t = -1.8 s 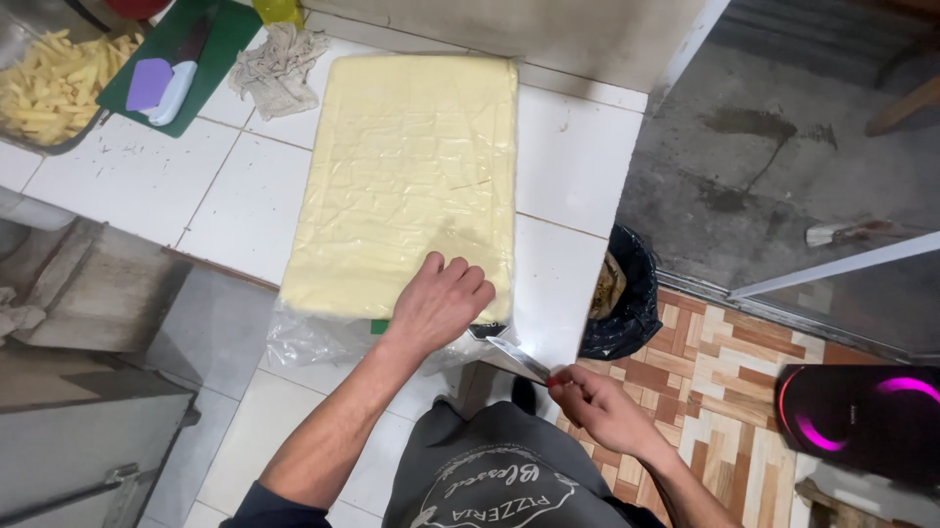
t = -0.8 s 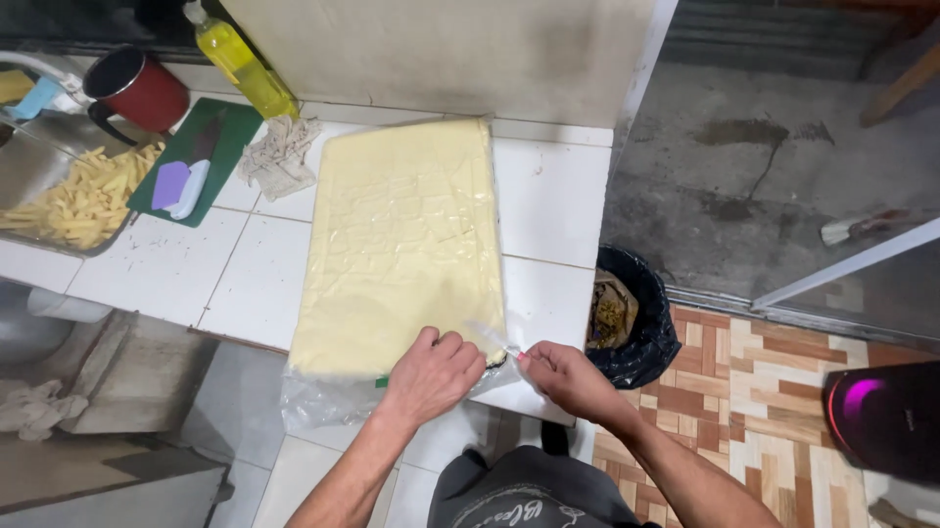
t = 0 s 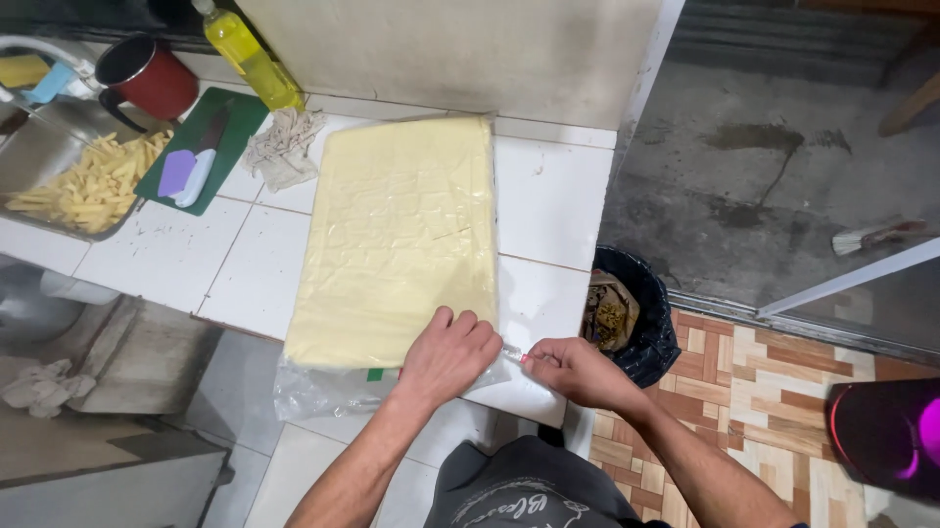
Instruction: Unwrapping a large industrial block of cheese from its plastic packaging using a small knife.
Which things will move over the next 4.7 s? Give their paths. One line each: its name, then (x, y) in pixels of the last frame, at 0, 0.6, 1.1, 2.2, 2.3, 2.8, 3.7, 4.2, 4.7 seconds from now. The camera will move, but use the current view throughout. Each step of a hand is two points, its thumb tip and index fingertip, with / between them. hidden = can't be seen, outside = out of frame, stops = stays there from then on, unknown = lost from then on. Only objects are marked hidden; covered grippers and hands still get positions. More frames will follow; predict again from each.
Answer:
small red-handled knife: (520, 356) (553, 341) (568, 287) (592, 230) (541, 265) (494, 242) (505, 188) (509, 157) (529, 122)
clear plastic wrapping: (394, 264) (402, 261) (403, 267) (371, 256) (364, 253) (351, 241) (389, 219) (369, 221) (359, 219)
left hand: (477, 349)/(478, 343) (473, 349)/(481, 341) (467, 360)/(473, 351) (429, 273)/(399, 297) (423, 266)/(391, 290) (374, 251)/(348, 275) (308, 262)/(309, 292) (259, 277)/(271, 297) (245, 301)/(263, 322)
right hand: (523, 359)/(528, 371) (571, 344)/(572, 357) (584, 301)/(584, 303) (589, 248)/(594, 247) (554, 267)/(559, 263) (522, 234)/(526, 230) (526, 190)/(531, 190) (515, 161)/(526, 162) (539, 132)/(546, 136)

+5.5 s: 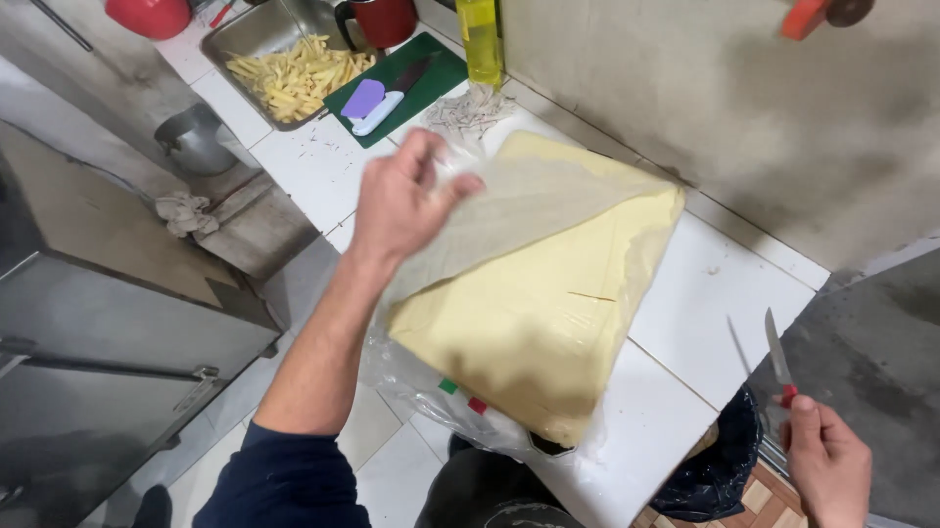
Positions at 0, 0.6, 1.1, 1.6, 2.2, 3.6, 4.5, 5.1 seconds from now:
small red-handled knife: (784, 378) (588, 475) (573, 446) outside outside outside outside (618, 493)
large block of cheese: (536, 286) (553, 289) (553, 303) (620, 319) stops
clear plastic wrapping: (507, 220) (523, 270) (528, 277) (594, 337) (597, 366) (679, 415) (689, 412) (616, 358)
left hand: (478, 183)/(446, 163) (463, 310)/(448, 315) (471, 298)/(467, 322) (586, 385)/(552, 388) outside outside/(718, 526) (737, 517)/(727, 486) (555, 428)/(546, 402)
right hand: (798, 399)/(782, 405) (569, 478)/(552, 500) (552, 447)/(536, 462) outside outside outside outside/(606, 525) (597, 522)/(607, 506)

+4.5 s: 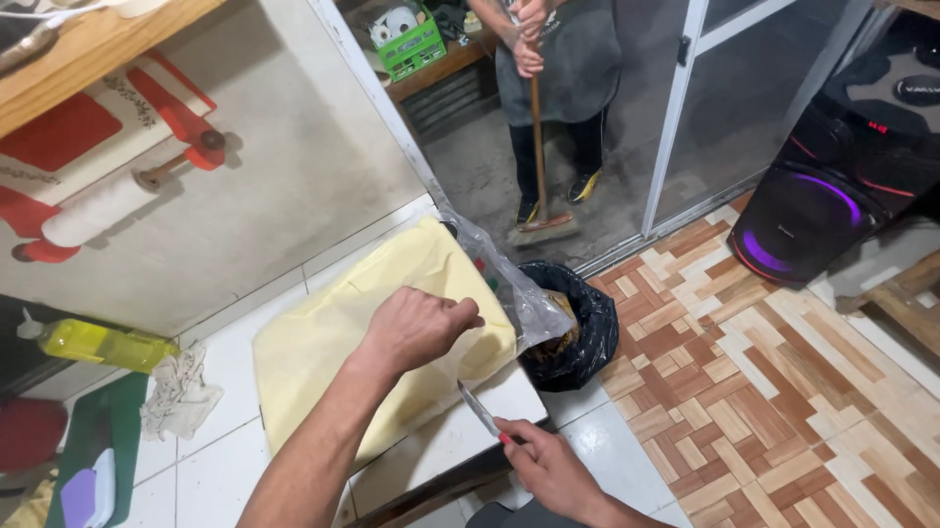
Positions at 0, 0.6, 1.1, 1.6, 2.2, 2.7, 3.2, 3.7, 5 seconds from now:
small red-handled knife: (495, 428) (470, 400) (450, 443) (440, 476) (433, 455) (416, 473) (426, 450) (400, 457) (314, 497)
clear plastic wrapping: (397, 326) (351, 359) (319, 366) (303, 389) (248, 406) (234, 393) (280, 367) (240, 370) hidden
left hand: (473, 326)/(458, 323) (389, 430)/(367, 428) (359, 433)/(343, 433) (342, 448)/(333, 454) (312, 460)/(301, 468) (345, 452)/(328, 456) (425, 369)/(410, 367) (374, 360)/(357, 362) unknown
right hand: (510, 442)/(498, 421) (481, 427)/(481, 414) (453, 473)/(458, 462) (436, 496)/(442, 494) (422, 467)/(426, 464) (407, 458)/(407, 453) (417, 434)/(415, 433) (391, 447)/(387, 453) (306, 499)/(308, 504)

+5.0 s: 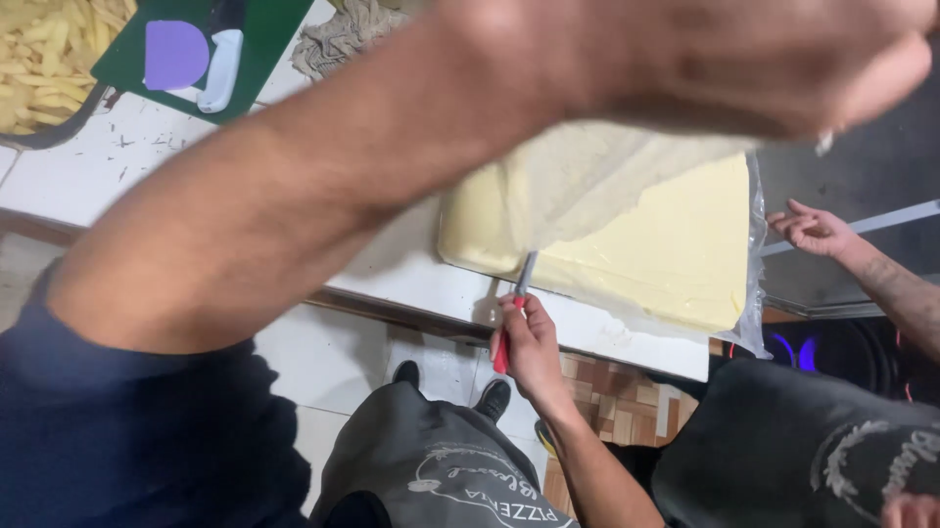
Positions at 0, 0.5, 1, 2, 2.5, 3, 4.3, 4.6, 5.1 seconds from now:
small red-handled knife: (517, 301) (487, 312) (613, 359) (590, 339) (666, 384) (732, 379) (669, 366) (536, 358) (466, 312)
clear plastic wrapping: hidden (337, 133) (390, 165) (385, 175) (375, 167) (404, 175) (389, 199) (360, 179) (344, 157)
right hand: (510, 296)/(500, 298) (480, 331)/(472, 332) (602, 375)/(591, 365) (581, 354)/(574, 346) (654, 395)/(652, 383) (717, 393)/(726, 382) (656, 372)/(657, 356) (534, 361)/(536, 330) (470, 318)/(470, 293)

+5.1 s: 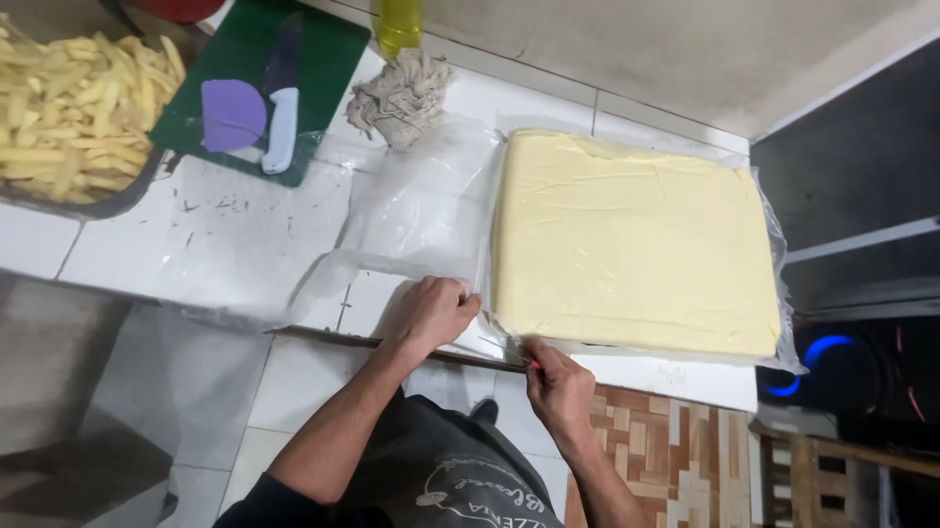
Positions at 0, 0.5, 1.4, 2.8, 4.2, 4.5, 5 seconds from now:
small red-handled knife: (526, 358) (526, 377) (753, 281) (598, 118) (772, 258) (805, 298) (827, 338)
clear plastic wrapping: (411, 220) (414, 232) (446, 265) (456, 276) (465, 265) (469, 263) (493, 273)
left hand: (476, 299)/(466, 306) (457, 297)/(450, 311) (541, 169)/(528, 135) (556, 161)/(544, 162) (531, 167)/(531, 170) (537, 166)/(538, 169) (593, 183)/(574, 177)
right hand: (530, 362)/(529, 339) (534, 381)/(530, 363) (755, 285)/(755, 275) (601, 131)/(606, 131) (754, 258)/(749, 261) (789, 306)/(784, 307) (811, 341)/(803, 343)

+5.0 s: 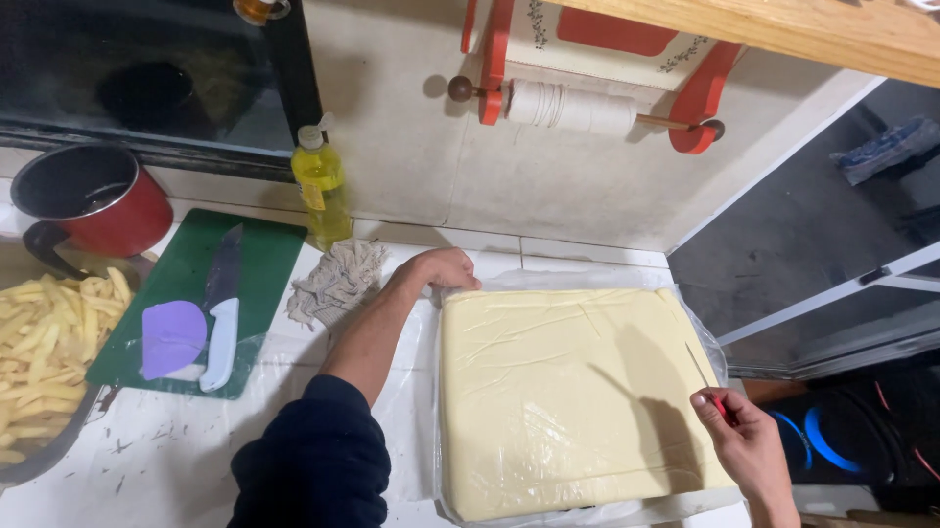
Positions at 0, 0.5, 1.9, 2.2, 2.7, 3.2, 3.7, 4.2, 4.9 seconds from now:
small red-handled knife: (711, 393) (726, 406) (726, 403) (726, 395) (699, 382) (638, 346) (669, 348) (753, 410) (767, 444)
clear plastic wrapping: (399, 396) (403, 393) (372, 428) (370, 433) (348, 444) (349, 467) (355, 454) (399, 418) (419, 390)
left hand: (479, 289)/(464, 286) (456, 288)/(459, 280) (418, 327)/(417, 331) (414, 324)/(414, 328) (410, 342)/(401, 341) (395, 351)/(393, 349) (391, 341)/(382, 343) (407, 325)/(386, 320) (519, 424)/(507, 401)
right hand: (698, 399)/(695, 401) (712, 412)/(708, 415) (713, 411)/(712, 417) (711, 401)/(711, 407) (685, 391)/(686, 393) (628, 353)/(627, 350) (654, 348)/(655, 350) (736, 410)/(745, 419) (754, 440)/(756, 447)

